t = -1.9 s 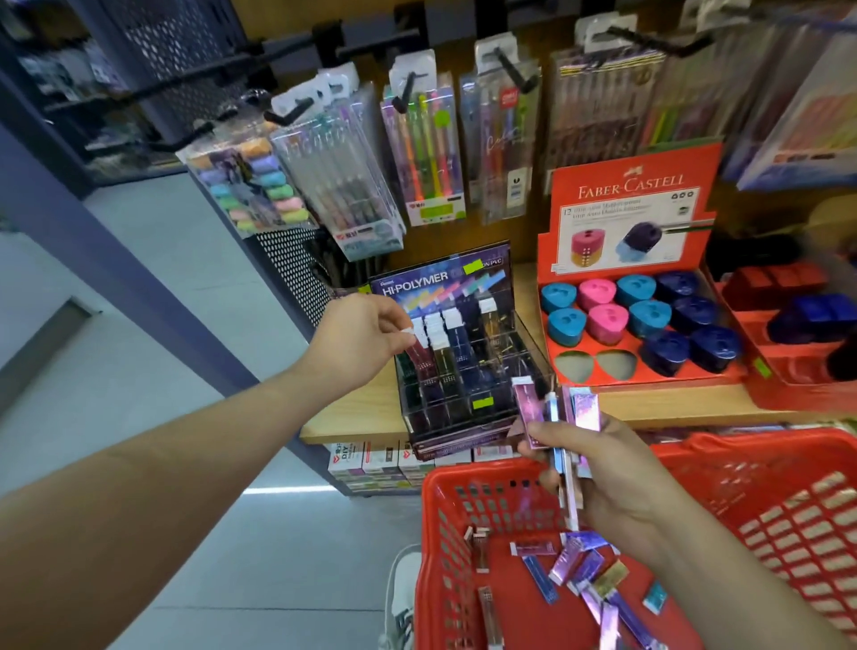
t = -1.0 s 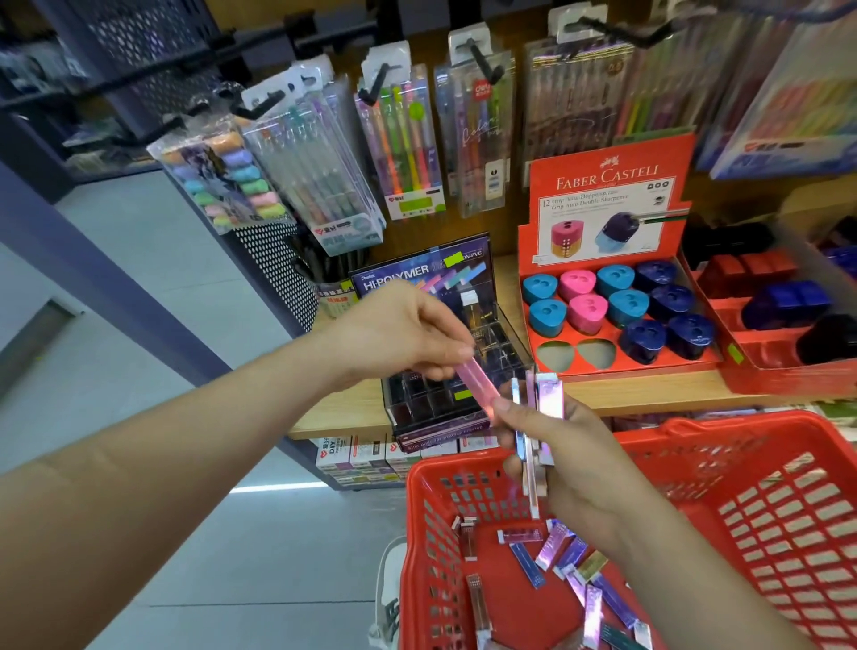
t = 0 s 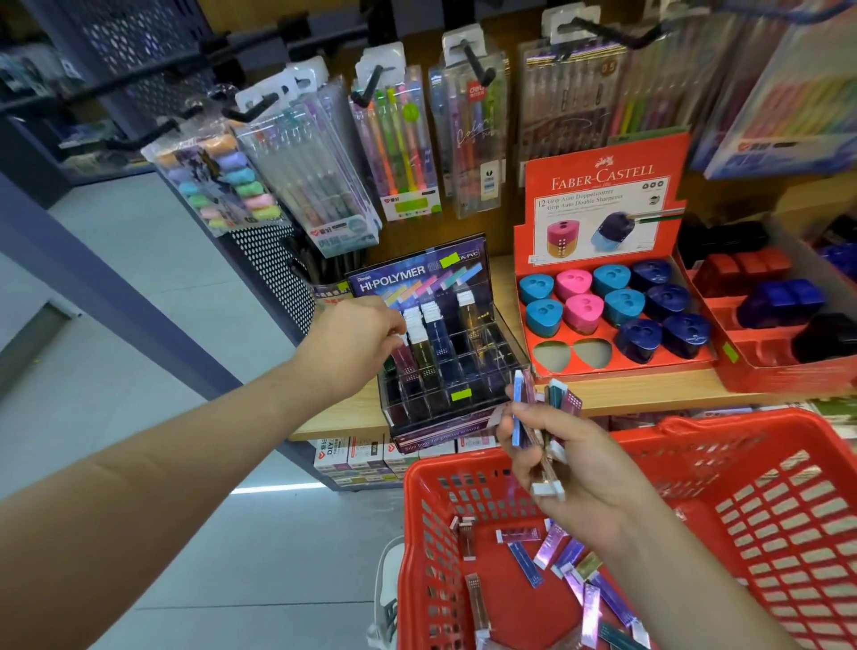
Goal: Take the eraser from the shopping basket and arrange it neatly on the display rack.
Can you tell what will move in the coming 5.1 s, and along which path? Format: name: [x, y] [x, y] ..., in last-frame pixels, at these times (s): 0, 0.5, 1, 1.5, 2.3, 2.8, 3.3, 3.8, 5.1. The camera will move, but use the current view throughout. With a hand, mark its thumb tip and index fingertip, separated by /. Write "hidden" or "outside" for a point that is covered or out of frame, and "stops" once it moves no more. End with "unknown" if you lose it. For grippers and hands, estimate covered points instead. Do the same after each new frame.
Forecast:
bunch of colorful lead cases: [546, 429] [548, 415] [568, 425] [561, 426] [567, 415] [580, 395] [579, 413] [562, 415] [568, 405]
blue lead case: [518, 409] [509, 398] [430, 321] [422, 304] [440, 336] stops
pink lead case: hidden [530, 384] [556, 384] [538, 385] [535, 379] [539, 363] [424, 269] [400, 351] hidden
bronze lead case: hidden [549, 465] [569, 456] [555, 463] [566, 456] [578, 447] [562, 439] [546, 421] [525, 370]
left hand: [401, 334]/[399, 329] [464, 330]/[454, 350] [401, 301]/[407, 301] [411, 281]/[410, 282] [443, 307]/[438, 307] [504, 297]/[494, 331] [409, 280]/[426, 272] [398, 336]/[395, 319] [498, 371]/[499, 368]
right hand: [507, 409]/[499, 400] [494, 406]/[497, 400] [540, 387]/[510, 382] [521, 403]/[505, 395] [519, 397]/[519, 397] [526, 383]/[542, 375] [547, 413]/[539, 367] [531, 419]/[511, 378] [516, 383]/[514, 380]

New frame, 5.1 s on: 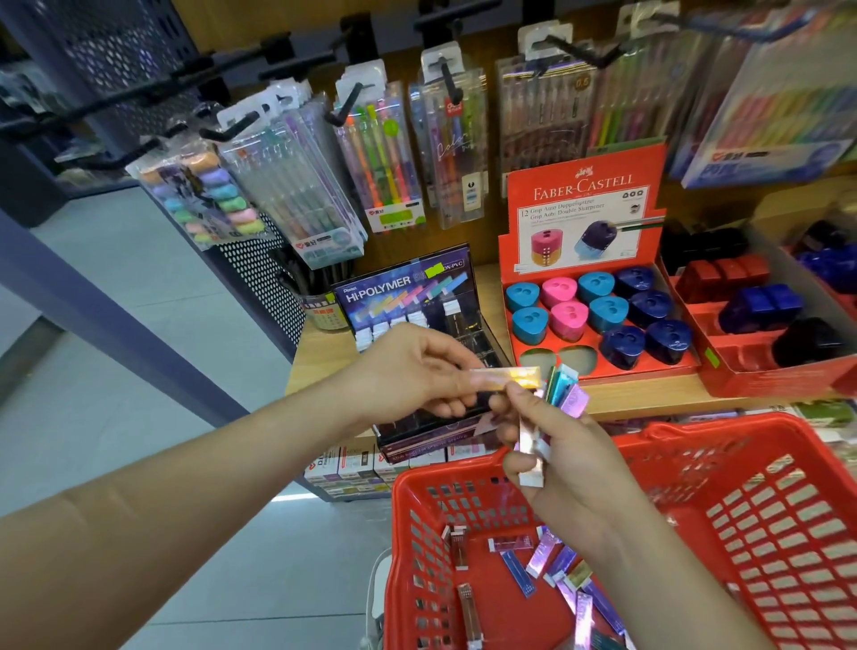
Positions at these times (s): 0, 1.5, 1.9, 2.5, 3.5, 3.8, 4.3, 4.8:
bunch of colorful lead cases: [549, 413] [557, 400] [557, 404] [563, 395] [589, 370] [559, 384] [555, 399] [566, 389]
bronze lead case: [506, 379] [414, 344] [433, 308] [454, 330] hidden hidden [460, 330] hidden
bronze lead case: [530, 452] [548, 426] [543, 428] [540, 400] [509, 382] [456, 337] [400, 312] [449, 314]
pink lead case: hidden [535, 385] [539, 394] [550, 393] [570, 369] [540, 380] [540, 399] [548, 385]
pink lead case: [573, 402] [580, 388] [580, 393] [584, 394] [604, 377] [571, 410] [569, 417] [583, 403]
teal lead case: hidden hidden hidden hidden [602, 355] [573, 362] [565, 374] [579, 364]
left hand: [480, 381]/[482, 377] [414, 323]/[407, 318] [422, 292]/[418, 290] [464, 306]/[457, 301] [498, 379]/[505, 381] [466, 332]/[485, 309] [393, 298]/[393, 289] [441, 293]/[444, 292]
right hand: [497, 393]/[496, 389] [522, 393]/[520, 395] [520, 394]/[518, 397] [526, 388]/[522, 391] [528, 371]/[544, 366] [528, 356]/[517, 359] [530, 385]/[516, 376] [533, 384]/[531, 373]

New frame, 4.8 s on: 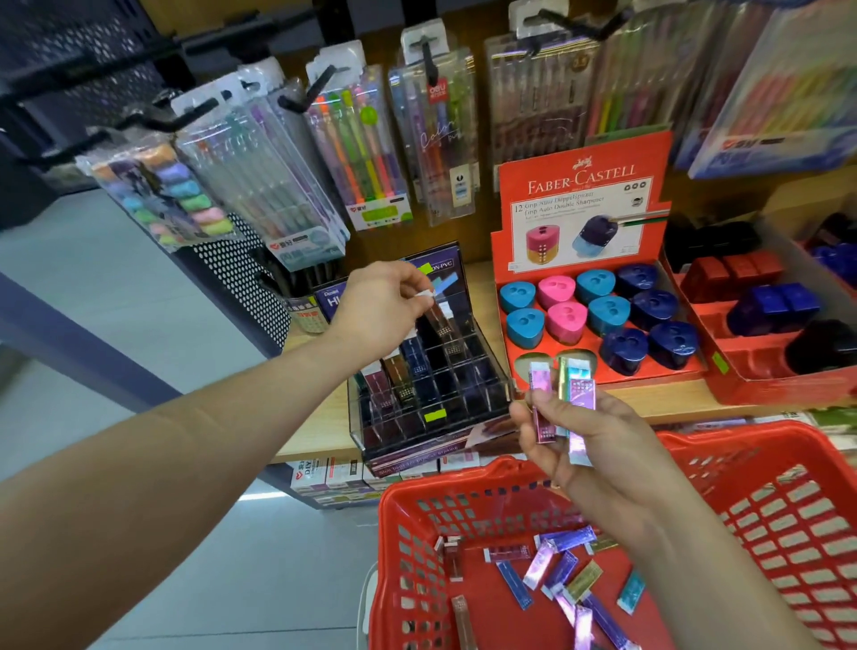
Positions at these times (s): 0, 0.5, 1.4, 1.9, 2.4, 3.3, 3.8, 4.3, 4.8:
bunch of colorful lead cases: [562, 402] [568, 395] [564, 415] [531, 407] [521, 415] [540, 410] [525, 412] [518, 414] [506, 425]
bronze lead case: [438, 318] [452, 336] stops
pink lead case: [542, 399] [543, 388] [460, 305] [369, 365] [367, 373] [371, 384] [373, 391] hidden hidden
pink lead case: [581, 418] [587, 413] [565, 424] [515, 405] [497, 422] [483, 406] [374, 350] [374, 382] [374, 395]
teal lead case: [577, 375] [582, 375] [555, 395] [541, 406] [535, 410] [541, 418] [520, 413] [512, 415] [497, 428]
gold lead case: hidden hidden hidden hidden hidden [540, 381] [538, 399] [530, 404] [519, 419]
left hand: [429, 295]/[432, 294] [450, 309]/[448, 305] [423, 294]/[430, 286] [372, 339]/[365, 340] [366, 350]/[359, 342] [458, 405]/[460, 408] [371, 335]/[365, 332] [377, 356]/[374, 352] [376, 374]/[370, 365]
right hand: [526, 396]/[524, 385] [533, 382]/[526, 378] [541, 369]/[519, 367] [512, 402]/[494, 386] [494, 406]/[485, 383] [488, 403]/[502, 403] [512, 390]/[490, 384] [503, 392]/[485, 392] [484, 408]/[471, 405]

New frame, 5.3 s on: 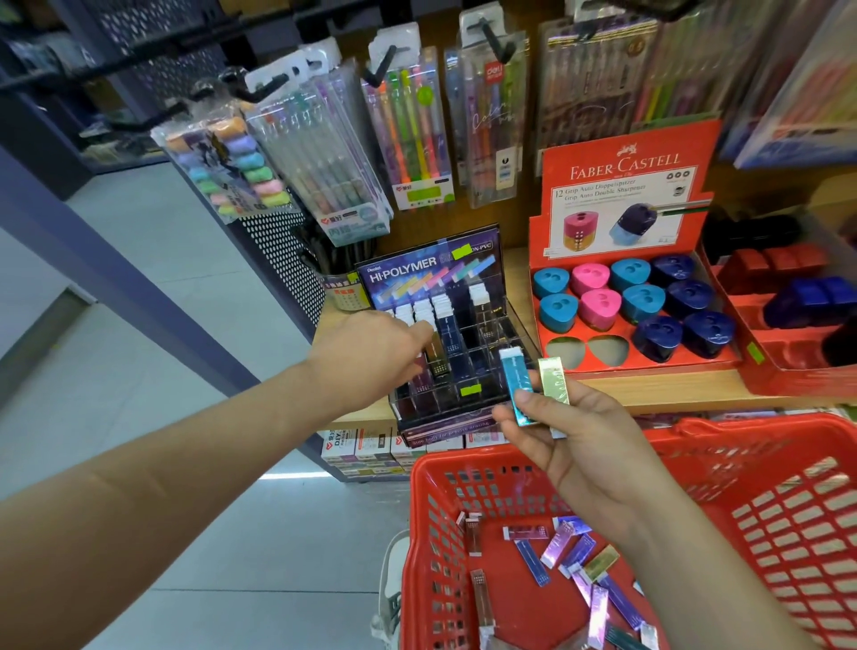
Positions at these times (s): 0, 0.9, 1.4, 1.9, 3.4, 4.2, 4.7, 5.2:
teal lead case: [518, 386] [413, 274] [374, 316] [383, 330] hidden hidden hidden hidden
gold lead case: [554, 393] [547, 384] [522, 363] [504, 398] [427, 340] hidden hidden hidden
left hand: [426, 359]/[411, 334] [389, 257]/[399, 262] [365, 286]/[364, 291] [381, 303]/[372, 306] [427, 316]/[421, 307] [479, 317]/[473, 322] [592, 630]/[580, 621] outside
right hand: [509, 397]/[507, 381] [543, 371]/[531, 368] [527, 390]/[513, 376] [514, 396]/[515, 381] [540, 391]/[541, 349] [623, 445]/[603, 437] outside/[797, 648] outside/[751, 618]

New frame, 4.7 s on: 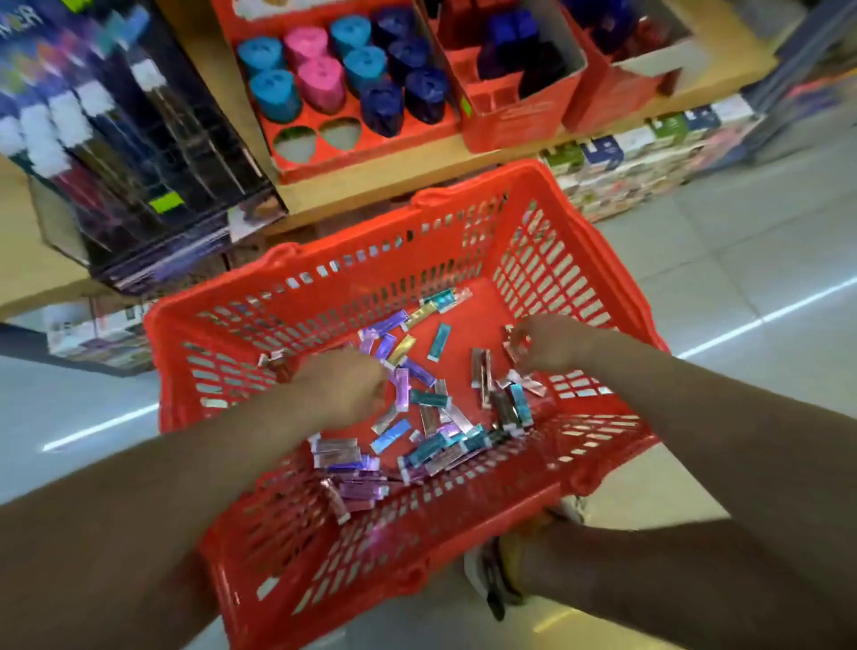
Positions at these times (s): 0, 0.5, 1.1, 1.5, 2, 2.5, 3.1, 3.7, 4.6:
bunch of teal and mixed lead cases: hidden [504, 390] [476, 367] [456, 374] [434, 375] [444, 358] [438, 299] [364, 284] [281, 215]
left hand: [378, 396]/[372, 396] [455, 457]/[459, 393] [397, 391]/[402, 375] [395, 362]/[401, 358] [406, 336]/[418, 327] [372, 308]/[391, 319] [375, 247]/[358, 232] [272, 170]/[303, 185] [187, 184]/[173, 123]
right hand: [516, 364]/[520, 351] [490, 425]/[506, 349] [471, 379]/[475, 326] [434, 357]/[438, 341] [403, 315]/[398, 320] [391, 278]/[386, 291] [388, 240]/[378, 246] [308, 302]/[246, 198] [216, 151]/[214, 148]

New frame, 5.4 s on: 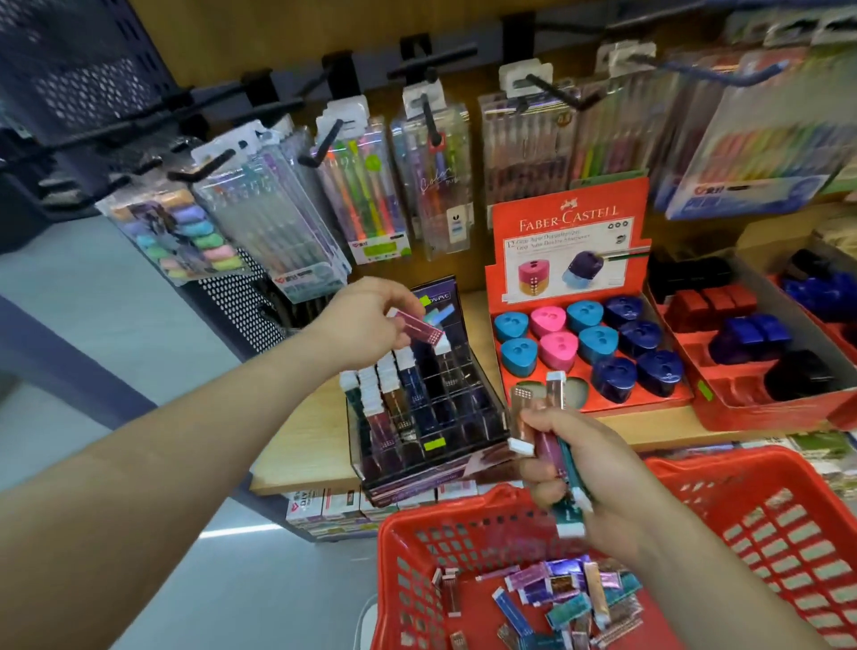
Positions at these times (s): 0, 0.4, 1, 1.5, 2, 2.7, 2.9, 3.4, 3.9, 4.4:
bunch of teal and mixed lead cases: [558, 453] [562, 464] [561, 463] [563, 460] [573, 462] [578, 461] [578, 457] [592, 450] [589, 450] [567, 457]
pink lead case: [416, 327] [408, 333] [418, 344] [424, 364] hidden hidden hidden hidden hidden hidden
bronze lead case: [522, 420] [527, 430] [525, 427] [526, 415] [460, 343] [445, 352] [446, 353] [453, 371] [456, 366] hidden
pink lead case: [548, 446] [553, 458] [551, 457] [552, 453] [558, 441] [552, 420] [550, 413] [554, 404] [486, 327] [510, 423]
left hand: [401, 324]/[421, 324] [399, 312]/[406, 305] [414, 322]/[415, 319] [427, 323]/[426, 335] [440, 334]/[447, 325] [439, 325]/[438, 320] [440, 327]/[441, 322] [464, 342]/[457, 341] [460, 324]/[463, 324] [519, 383]/[524, 380]
right hand: [515, 419]/[522, 418] [518, 428]/[519, 426] [517, 427]/[516, 422] [518, 419]/[518, 423] [540, 403]/[532, 410] [543, 410]/[516, 410] [543, 406]/[530, 409] [543, 401]/[562, 410] [556, 390]/[550, 393] [509, 413]/[516, 415]

